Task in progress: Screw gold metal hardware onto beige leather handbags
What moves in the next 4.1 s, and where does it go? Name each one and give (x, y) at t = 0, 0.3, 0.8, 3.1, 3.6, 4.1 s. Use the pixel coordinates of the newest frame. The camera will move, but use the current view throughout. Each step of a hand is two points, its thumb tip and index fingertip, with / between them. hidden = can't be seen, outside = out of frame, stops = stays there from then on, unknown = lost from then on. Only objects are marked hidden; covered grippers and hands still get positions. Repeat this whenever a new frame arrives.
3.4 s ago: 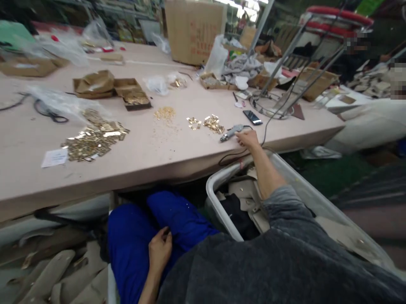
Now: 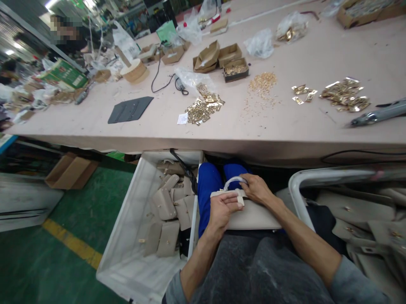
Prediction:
gold metal clasp plate: hidden hidden hidden (295, 101) (292, 106) (238, 186)
left hand: (245, 205)/(240, 196) (247, 202)/(245, 195) (244, 185)/(241, 188) unknown
right hand: (241, 183)/(238, 179) (243, 183)/(240, 180) (241, 182)/(240, 182) (297, 105)/(296, 100) (290, 107)/(288, 108) (243, 189)/(236, 187)

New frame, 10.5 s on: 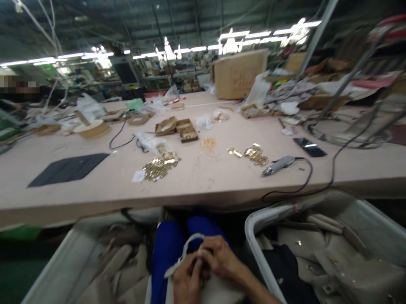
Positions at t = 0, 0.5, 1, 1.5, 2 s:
beige leather handbag: (209, 287) (202, 298) stops
left hand: (201, 253)/(199, 253) (197, 261)/(201, 256) (197, 261)/(201, 261) (198, 265)/(199, 259) (192, 258)/(197, 261)
right hand: (200, 252)/(198, 263) (196, 258)/(196, 258) (193, 249)/(200, 261) (194, 257)/(197, 258) (195, 256)/(198, 258)

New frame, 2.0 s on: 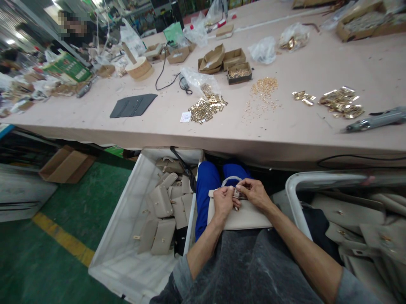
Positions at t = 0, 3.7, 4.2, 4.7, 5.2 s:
beige leather handbag: (241, 214) hidden hidden (229, 204) (238, 215)
gold metal clasp plate: (237, 192) hidden hidden hidden (231, 181)

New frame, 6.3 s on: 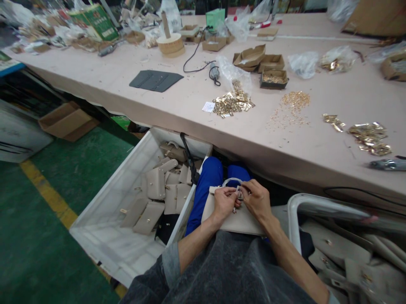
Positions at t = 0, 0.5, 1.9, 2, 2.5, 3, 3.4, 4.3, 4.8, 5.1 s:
gold metal clasp plate: (240, 193) (240, 191) (240, 193) (239, 194) (239, 195) (240, 193) (240, 194) (240, 197) (239, 202) (238, 205)
right hand: (244, 185)/(241, 186) (241, 187)/(241, 187) (240, 190)/(241, 193) (240, 190)/(241, 194) (240, 190)/(241, 194) (241, 190)/(241, 193) (242, 189)/(241, 192) (245, 199)/(242, 198) (243, 206)/(241, 202) (241, 207)/(239, 203)

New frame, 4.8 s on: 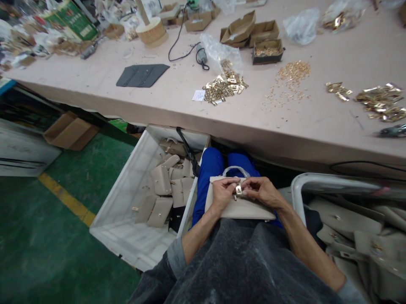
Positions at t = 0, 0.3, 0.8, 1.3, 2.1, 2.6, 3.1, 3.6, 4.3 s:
gold metal clasp plate: (239, 189) (238, 192) (237, 184) (237, 179) (237, 180) (237, 179) (238, 181) (238, 182) (240, 184)
right hand: (242, 193)/(241, 189) (240, 194)/(239, 190) (241, 188)/(238, 185) (239, 176)/(237, 176) (239, 180)/(236, 182) (238, 179)/(236, 181) (241, 180)/(241, 185) (241, 180)/(241, 183) (241, 183)/(242, 187)

